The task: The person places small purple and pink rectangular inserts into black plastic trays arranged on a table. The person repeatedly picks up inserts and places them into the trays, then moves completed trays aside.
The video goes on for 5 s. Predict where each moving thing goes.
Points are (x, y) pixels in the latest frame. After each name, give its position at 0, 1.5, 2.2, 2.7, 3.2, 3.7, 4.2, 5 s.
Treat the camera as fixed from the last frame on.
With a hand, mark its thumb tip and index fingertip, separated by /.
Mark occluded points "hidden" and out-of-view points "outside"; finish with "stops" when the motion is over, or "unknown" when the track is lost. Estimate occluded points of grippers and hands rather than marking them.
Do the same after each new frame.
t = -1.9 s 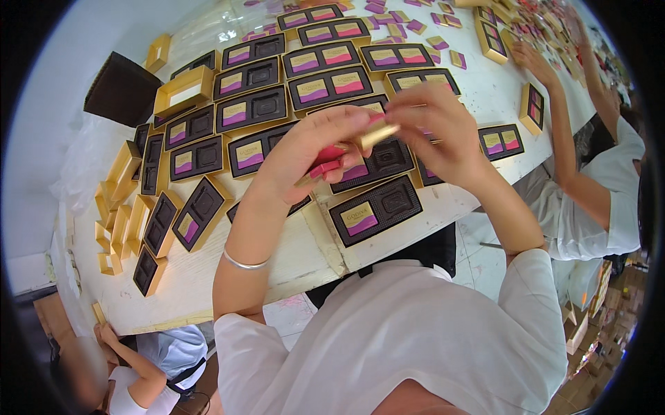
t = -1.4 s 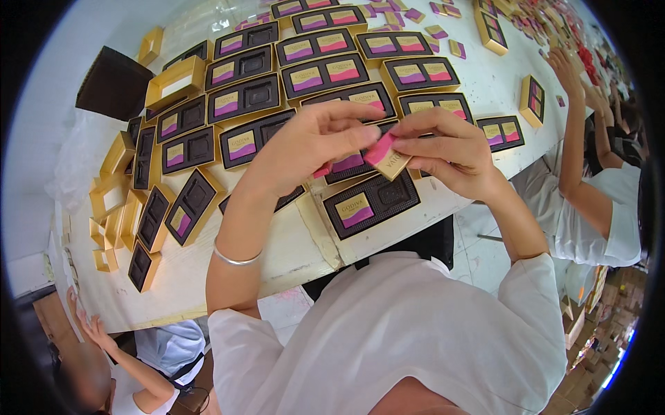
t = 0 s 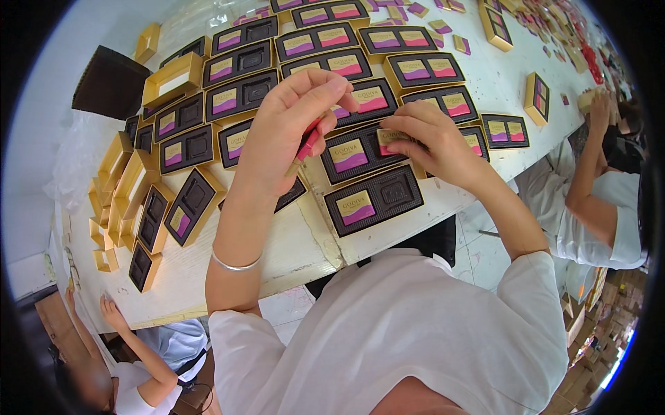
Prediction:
first bunch of pink and gold inserts: (309, 140) (350, 160) hidden hidden hidden hidden hidden hidden
pink and gold insert: (370, 100) (370, 100) (370, 100) (391, 89) (436, 57) stops
pink and gold insert: (392, 141) (389, 141) (389, 141) (406, 129) (456, 91) stops
pink and gold insert: hidden (387, 192) (389, 187) (418, 174) (476, 128) stops
pink and gold insert: hidden hidden hidden hidden hidden (283, 129) (263, 74) (257, 29)
black tray in gold box: (374, 200) (374, 200) (374, 200) (374, 200) (473, 137) (465, 134) stops
black tray in gold box: (367, 150) (367, 150) (367, 150) (388, 134) (443, 96) (449, 95) stops
black tray in gold box: (353, 104) (353, 104) (353, 104) (373, 93) (423, 62) stops
black tray in gold box: (326, 68) (326, 68) (326, 68) (326, 68) (366, 45) (374, 44) stops
black tray in gold box: (316, 40) (316, 40) (316, 40) (316, 40) (344, 24) stops
black tray in gold box: (329, 12) (329, 12) (329, 12) (329, 12) outside stops
black tray in gold box: (397, 38) (397, 38) (397, 38) (397, 38) (421, 19) stops
black tray in gold box: (426, 68) (426, 68) (426, 68) (426, 68) (459, 33) stops
black tray in gold box: (441, 105) (441, 105) (441, 105) (463, 95) (490, 66) (484, 66) stops
black tray in gold box: (457, 147) (457, 147) (457, 147) (477, 134) (508, 98) stops
black tray in gold box: (505, 131) (505, 131) (505, 131) (505, 131) (534, 121) (535, 127) stops
black tray in gold box: (257, 138) (257, 138) (257, 138) (283, 125) (356, 96) (360, 105) stops
left hand: (334, 79)/(346, 89) (393, 158)/(388, 181) (333, 141)/(328, 96) (371, 176)/(335, 106) (400, 111)/(361, 67) (213, 70)/(292, 54) (263, 74)/(243, 37) (256, 70)/(241, 48)
right hand: (396, 150)/(387, 126) (410, 199)/(405, 187) (395, 201)/(391, 183) (399, 152)/(388, 96) (443, 74)/(436, 34) (311, 143)/(275, 105) (305, 95)/(284, 61) (262, 41)/(262, 33)

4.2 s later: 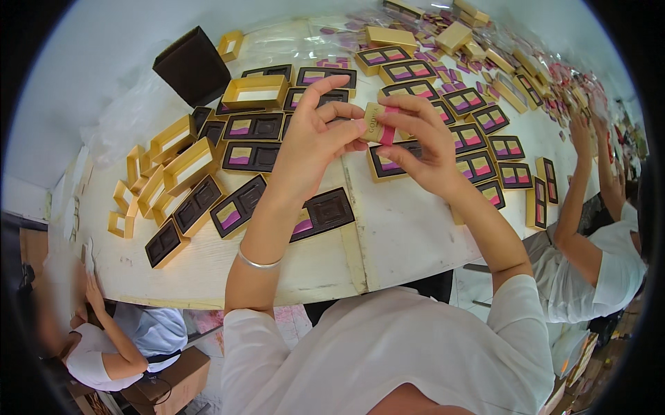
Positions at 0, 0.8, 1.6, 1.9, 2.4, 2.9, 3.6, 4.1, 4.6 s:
second bunch of pink and gold inserts: hidden hidden hidden hidden hidden hidden (543, 62) (525, 43) (426, 129)
pink and gold insert: (380, 123) (340, 75) hidden hidden hidden hidden hidden (351, 89) (351, 89)
clear plastic bag of inserts: hidden hidden (499, 37) (499, 37) (499, 37) (489, 33) (479, 46) hidden hidden
left hand: (364, 120)/(347, 84) (331, 111)/(323, 87) (344, 127)/(327, 101) (457, 107)/(445, 85) (498, 76)/(499, 66) (502, 45)/(495, 36) (349, 195)/(347, 197) (338, 367)/(340, 365) outside
right hand: (383, 145)/(381, 116) (336, 87)/(338, 79) (538, 118)/(545, 115) (547, 88)/(554, 92) (541, 81)/(538, 79) (496, 50)/(502, 39) (538, 50)/(537, 53) (530, 35)/(517, 36) (428, 116)/(401, 120)

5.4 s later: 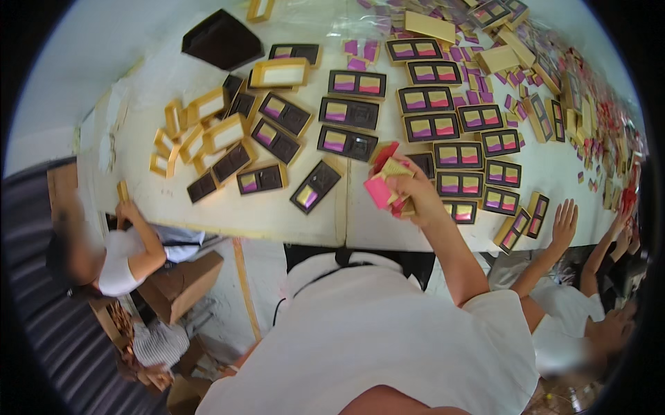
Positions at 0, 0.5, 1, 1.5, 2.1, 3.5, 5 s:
second bunch of pink and gold inserts: (388, 181) (342, 187) (347, 200) (345, 193) (352, 188) (333, 178) (323, 166)
pink and gold insert: hidden hidden (357, 222) (358, 202) (422, 183) hidden hidden
pink and gold insert: hidden hidden (365, 213) (365, 197) (380, 219) (368, 184) (370, 117)
left hand: (273, 332)/(274, 336) (331, 167)/(363, 175) (342, 180)/(363, 182) (348, 180)/(364, 177) (362, 183)/(376, 178) (346, 181)/(357, 176) (329, 149)/(346, 158)
right hand: (391, 178)/(383, 154) (338, 204)/(340, 181) (370, 212)/(372, 193) (373, 187)/(375, 179) (431, 169)/(433, 164) (383, 181)/(384, 162) (350, 166)/(352, 140)

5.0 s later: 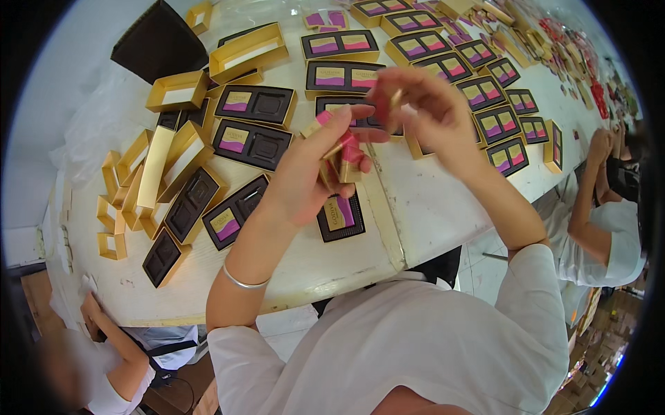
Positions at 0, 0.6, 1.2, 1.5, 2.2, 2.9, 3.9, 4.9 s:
second bunch of pink and gold inserts: (339, 147) (309, 132) (323, 141) (276, 141) (306, 233) (353, 197) (221, 117) (254, 124)
pink and gold insert: (387, 106) (381, 105) (373, 118) (377, 116) (377, 116) (377, 116) (377, 116) hidden
pink and gold insert: hidden (341, 160) (341, 160) (338, 159) (361, 196) (479, 146) (474, 145) hidden
pink and gold insert: hidden hidden hidden hidden hidden hidden (266, 101) (367, 61)
black tray in gold box: (337, 197) (337, 197) (337, 197) (337, 197) (344, 208) (463, 151) (462, 150) hidden
black tray in gold box: (355, 114) (355, 114) (355, 114) (355, 114) (355, 114) (355, 114) (355, 114) (432, 70)
black tray in gold box: (346, 77) (346, 77) (346, 77) (346, 77) (346, 77) (346, 77) (346, 77) (411, 25)
black tray in gold box: (255, 103) (255, 103) (255, 103) (255, 103) (255, 103) (255, 103) (249, 102) (352, 61)
left hand: (342, 108)/(369, 123) (325, 131)/(313, 117) (337, 142)/(325, 124) (305, 149)/(285, 132) (327, 239)/(311, 197) (385, 199)/(376, 213) (226, 116)/(223, 114) (280, 124)/(271, 117)
right hand: (391, 116)/(377, 76) (386, 105)/(385, 102) (390, 133)/(383, 126) (368, 163)/(345, 156) (374, 203)/(360, 197) (465, 178)/(474, 143) (266, 105)/(270, 98) (363, 106)/(358, 82)

